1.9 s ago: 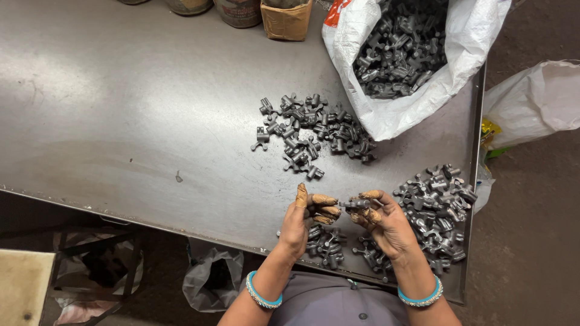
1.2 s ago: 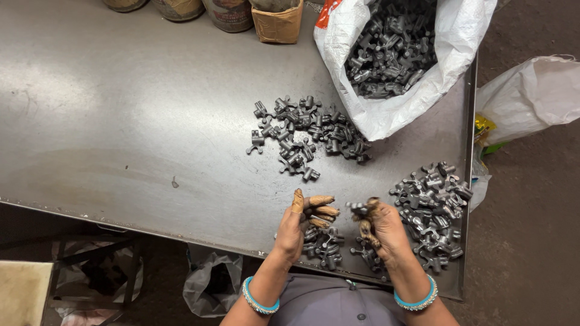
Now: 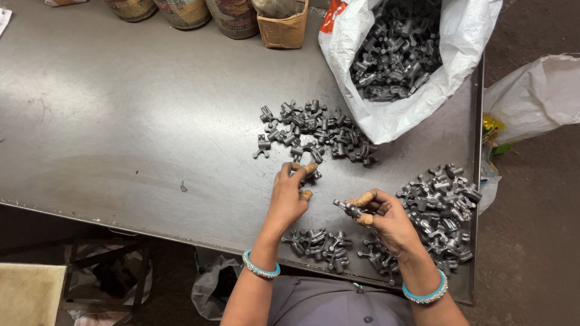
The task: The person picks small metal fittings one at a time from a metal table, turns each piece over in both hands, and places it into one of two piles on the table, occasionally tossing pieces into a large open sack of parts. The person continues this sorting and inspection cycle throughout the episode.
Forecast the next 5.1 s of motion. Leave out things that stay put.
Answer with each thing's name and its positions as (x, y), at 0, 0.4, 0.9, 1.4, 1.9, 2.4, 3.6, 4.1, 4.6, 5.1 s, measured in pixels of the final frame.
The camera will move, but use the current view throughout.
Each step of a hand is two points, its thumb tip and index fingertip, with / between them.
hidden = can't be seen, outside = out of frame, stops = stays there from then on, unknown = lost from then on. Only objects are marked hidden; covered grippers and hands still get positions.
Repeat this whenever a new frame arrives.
small metal fitting: (350, 210) (350, 215) (338, 220) hidden hidden hidden hidden hidden hidden hidden
small metal fitting: (314, 176) (337, 182) (337, 182) (341, 182) (345, 208) (357, 218) hidden hidden hidden hidden
small metal fitting: hidden (310, 181) (310, 181) (310, 182) (328, 187) (329, 186) (329, 186) (336, 203) (345, 213) (428, 193)
small metal fitting: (263, 145) (263, 145) (263, 145) (263, 145) (263, 145) (263, 145) (263, 145) (273, 157) (288, 182) (284, 185)
left hand: (308, 193)/(314, 165) (337, 221)/(341, 194) (324, 219)/(330, 206) (306, 203)/(304, 173) (322, 208)/(321, 182) (342, 229)/(347, 214) (287, 167)/(268, 113) (290, 177)/(284, 131) (301, 197)/(286, 164) (284, 210)/(268, 183)
right hand: (350, 214)/(353, 198) (358, 205)/(340, 198) (347, 210)/(334, 205) (323, 188)/(348, 163) (342, 212)/(343, 188) (352, 220)/(349, 194) (332, 179)/(342, 161) (340, 204)/(341, 184) (353, 218)/(359, 196) (430, 197)/(431, 183)

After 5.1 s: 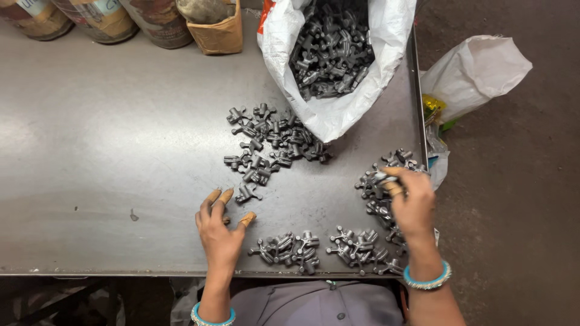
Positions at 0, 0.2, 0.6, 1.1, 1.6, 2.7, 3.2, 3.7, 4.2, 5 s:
small metal fitting: (385, 178) (412, 166) hidden hidden hidden hidden hidden hidden hidden hidden
small metal fitting: hidden (284, 158) (282, 158) (311, 194) (325, 211) (323, 214) (312, 214) hidden hidden hidden
small metal fitting: (260, 177) (260, 177) (260, 177) (260, 177) (260, 177) (260, 177) (260, 177) (290, 177) (306, 188) (315, 207)
small metal fitting: (246, 193) (246, 193) (251, 191) (264, 192) (279, 187) (279, 187) (279, 187) (279, 187) (290, 184) (291, 184)
left hand: (252, 218)/(231, 193) (255, 218)/(234, 193) (265, 207)/(241, 174) (274, 205)/(259, 184) (314, 221)/(311, 198) (303, 215)/(304, 210) (298, 219)/(297, 211) (275, 211)/(265, 195) (293, 206)/(281, 183) (305, 216)/(303, 204)
right hand: (388, 182)/(386, 168) (409, 165)/(407, 152) (290, 174)/(281, 151) (305, 196)/(303, 178) (320, 210)/(316, 194) (328, 198)/(314, 201) (319, 206)/(313, 203) (287, 184)/(286, 164) (317, 174)/(319, 162) (328, 199)/(320, 185)

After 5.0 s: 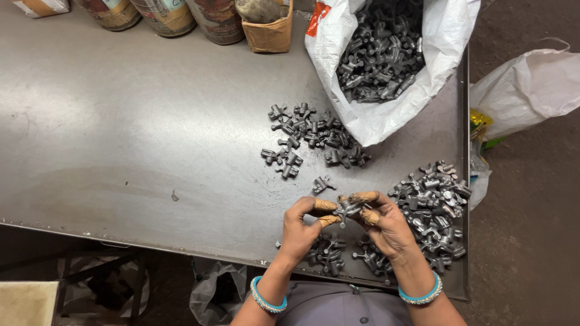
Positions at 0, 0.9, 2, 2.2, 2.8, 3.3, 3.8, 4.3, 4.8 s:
small metal fitting: (322, 185) (322, 185) (346, 209) (346, 210) (291, 227) (285, 234) (278, 241) stops
small metal fitting: (290, 160) (290, 160) (290, 160) (290, 160) (319, 178) (333, 199) (350, 222) (354, 212) (353, 215)
left hand: (332, 219)/(331, 207) (291, 187)/(274, 143) (325, 215)/(331, 203) (327, 216)/(332, 205) (282, 233)/(285, 222) (298, 228)/(293, 207) (334, 228)/(333, 214) (344, 229)/(341, 222) (338, 224)/(334, 206)
right hand: (358, 205)/(351, 189) (348, 193)/(349, 176) (353, 199)/(348, 187) (354, 202)/(348, 190) (326, 193)/(320, 169) (329, 207)/(328, 184) (358, 228)/(352, 207) (356, 212)/(350, 190) (357, 212)/(345, 203)

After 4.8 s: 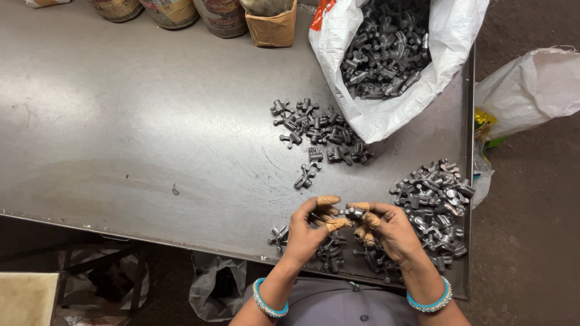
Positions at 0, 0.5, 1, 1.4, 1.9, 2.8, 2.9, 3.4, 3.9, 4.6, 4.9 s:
small metal fitting: (353, 213) (347, 215) (337, 215) hidden hidden hidden hidden hidden hidden hidden hidden
small metal fitting: (315, 155) (315, 155) (315, 155) (316, 153) (346, 182) (366, 221) (366, 222) (355, 215) (355, 220) (361, 162) hidden
left hand: (339, 221)/(335, 203) (333, 221)/(331, 210) (324, 215)/(322, 201) (318, 155)/(286, 80) (310, 158)/(304, 137) (354, 229)/(361, 217) (351, 229)/(358, 216) (335, 224)/(337, 212) (335, 222)/(331, 217) (321, 215)/(309, 199) (307, 202)/(299, 180)
right hand: (358, 209)/(346, 200) (348, 220)/(351, 198) (341, 210)/(342, 196) (327, 158)/(313, 137) (344, 170)/(351, 154) (351, 213)/(348, 197) (350, 213)/(347, 197) (364, 210)/(360, 194) (356, 207)/(345, 198) (358, 172)/(362, 154) (335, 175)/(312, 148)

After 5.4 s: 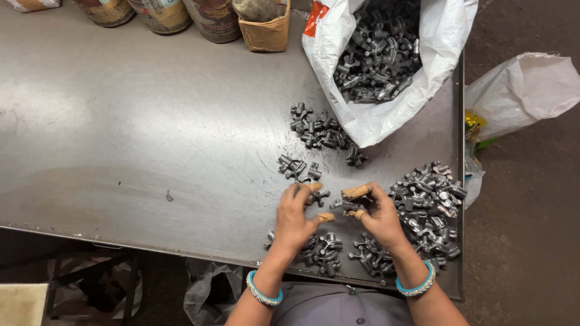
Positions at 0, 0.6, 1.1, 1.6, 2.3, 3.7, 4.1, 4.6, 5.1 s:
small metal fitting: (344, 205) (349, 216) (346, 213) (350, 225) hidden hidden hidden hidden hidden
small metal fitting: (314, 171) (314, 171) (314, 171) (314, 171) (314, 174) (346, 222) (343, 211) (348, 212) (345, 231)
small metal fitting: (285, 163) (285, 163) (285, 163) (285, 163) (289, 165) (300, 170) stops
left hand: (326, 216)/(318, 188) (324, 207)/(328, 209) (330, 214)/(332, 209) (324, 212)/(328, 206) (291, 195)/(281, 155) (337, 233)/(334, 225) (337, 224)/(332, 219) (328, 222)/(318, 216) (331, 234)/(331, 219)
right hand: (348, 205)/(346, 183) (341, 218)/(339, 198) (348, 200)/(340, 202) (347, 202)/(336, 219) (317, 176)/(299, 157) (357, 212)/(351, 192) (345, 215)/(339, 190) (354, 207)/(337, 202) (353, 236)/(340, 222)

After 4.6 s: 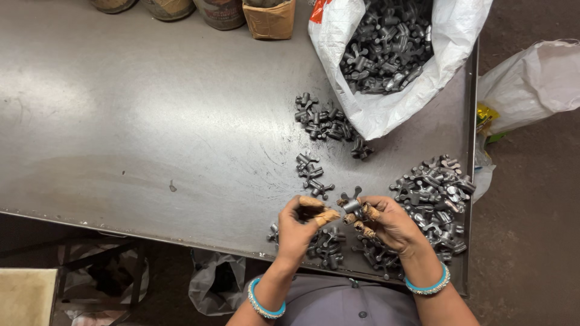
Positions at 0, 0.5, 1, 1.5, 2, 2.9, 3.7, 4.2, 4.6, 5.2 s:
small metal fitting: (352, 206) (349, 225) (353, 228) (345, 222) hidden hidden hidden hidden hidden hidden
small metal fitting: (319, 188) (319, 188) (319, 188) (319, 188) (316, 186) (343, 203) (348, 205) hidden hidden hidden
small metal fitting: (313, 172) (313, 172) (313, 172) (313, 172) (313, 172) (313, 172) (313, 172) (316, 176) (332, 190) (342, 208)
small metal fitting: (304, 162) (304, 162) (304, 162) (304, 162) (304, 162) (304, 162) (304, 162) (304, 162) (309, 164) (323, 173)
left hand: (331, 216)/(321, 209) (334, 227)/(334, 212) (331, 228)/(337, 215) (330, 226)/(328, 212) (294, 197)/(289, 182) (298, 188)/(326, 199) (293, 191)/(320, 203) (288, 179)/(287, 166) (303, 168)/(307, 152) (330, 214)/(335, 200)
right hand: (358, 201)/(341, 195) (356, 230)/(343, 216) (360, 233)/(348, 217) (345, 216)/(335, 219) (313, 193)/(312, 165) (347, 198)/(342, 180) (347, 184)/(339, 194) (309, 175)/(306, 156) (328, 189)/(336, 174) (347, 201)/(351, 188)

